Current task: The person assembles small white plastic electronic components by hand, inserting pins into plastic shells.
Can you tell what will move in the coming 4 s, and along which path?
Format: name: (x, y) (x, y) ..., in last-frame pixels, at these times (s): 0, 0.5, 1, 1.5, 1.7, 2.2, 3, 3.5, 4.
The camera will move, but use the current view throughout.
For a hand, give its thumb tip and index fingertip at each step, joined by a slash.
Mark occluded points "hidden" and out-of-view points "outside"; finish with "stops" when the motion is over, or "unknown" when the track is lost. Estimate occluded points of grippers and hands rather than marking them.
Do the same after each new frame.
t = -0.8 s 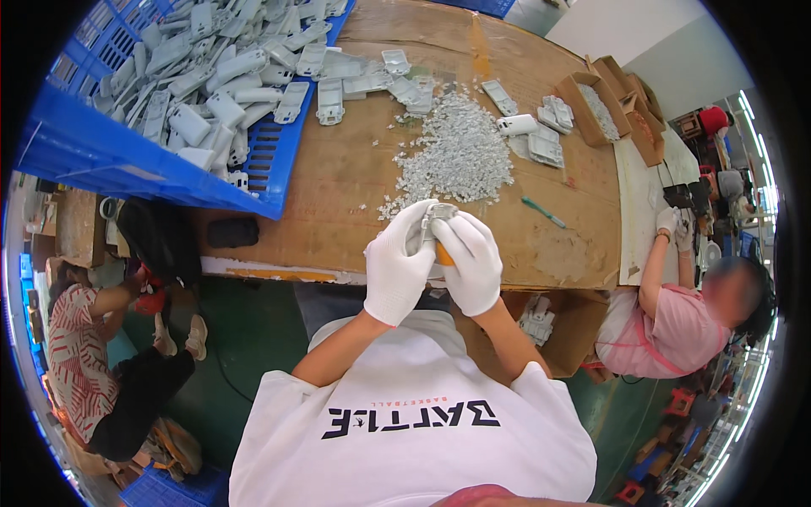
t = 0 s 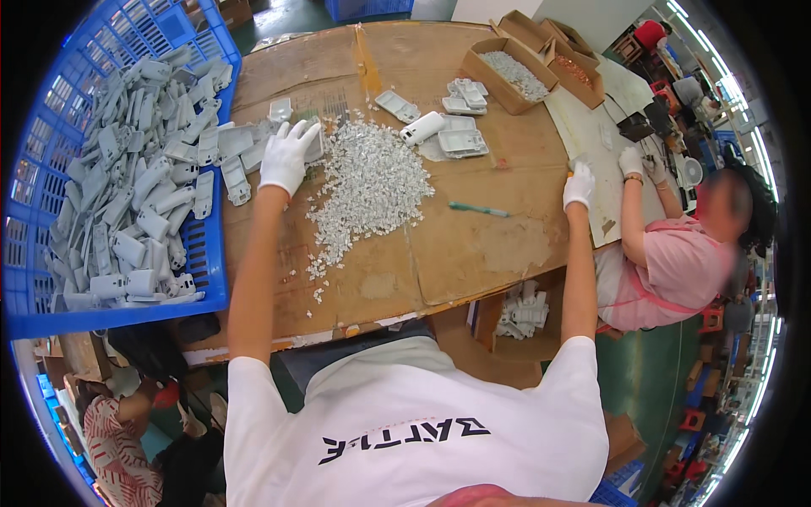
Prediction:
white plastic shell: (291, 139) (267, 161) (328, 302) (317, 302) (322, 302) (334, 295) stops
white plastic shell: (255, 155) (275, 192) (261, 194) stops
orange-handled hand tool: (394, 248) (406, 225) (382, 252) (351, 287) (352, 284) (366, 275) (371, 306) (369, 302) (375, 314)
left hand: (296, 147)/(316, 124) (258, 155)/(256, 150) (316, 276)/(319, 259) (343, 288)/(332, 263) (348, 291)/(336, 265) (358, 293)/(347, 263) stops
right hand: (572, 176)/(573, 164) (404, 225)/(407, 219) (418, 234)/(418, 228) (349, 284)/(343, 277) (349, 280)/(343, 268) (373, 279)/(357, 266) (373, 299)/(351, 285) (371, 303)/(347, 283) (374, 306)/(357, 290)

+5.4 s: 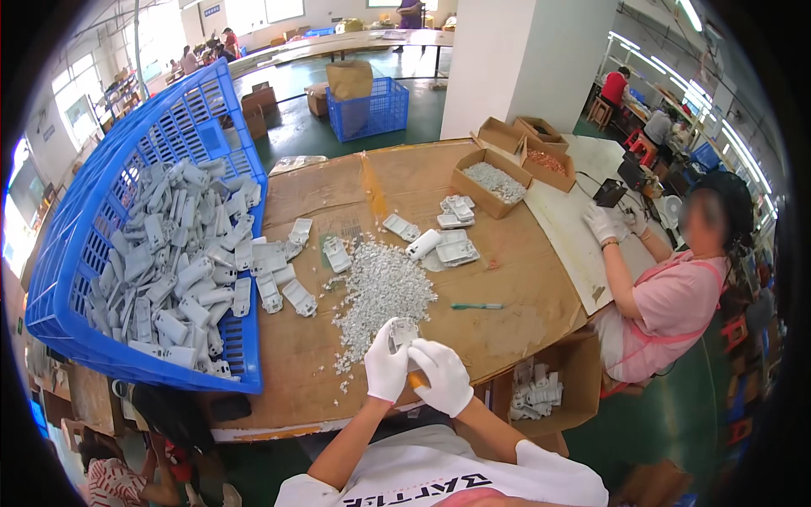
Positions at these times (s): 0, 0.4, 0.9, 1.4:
white plastic shell: (403, 335) (495, 274) (571, 246) (571, 246)
orange-handled hand tool: (417, 378) (490, 304) (515, 271) (429, 321)
left hand: (406, 343)/(397, 320) (419, 322)/(418, 297) (288, 301)/(302, 285) (301, 307)/(299, 303)
right hand: (417, 372)/(413, 347) (495, 304)/(494, 297) (515, 271)/(515, 260) (428, 321)/(436, 317)

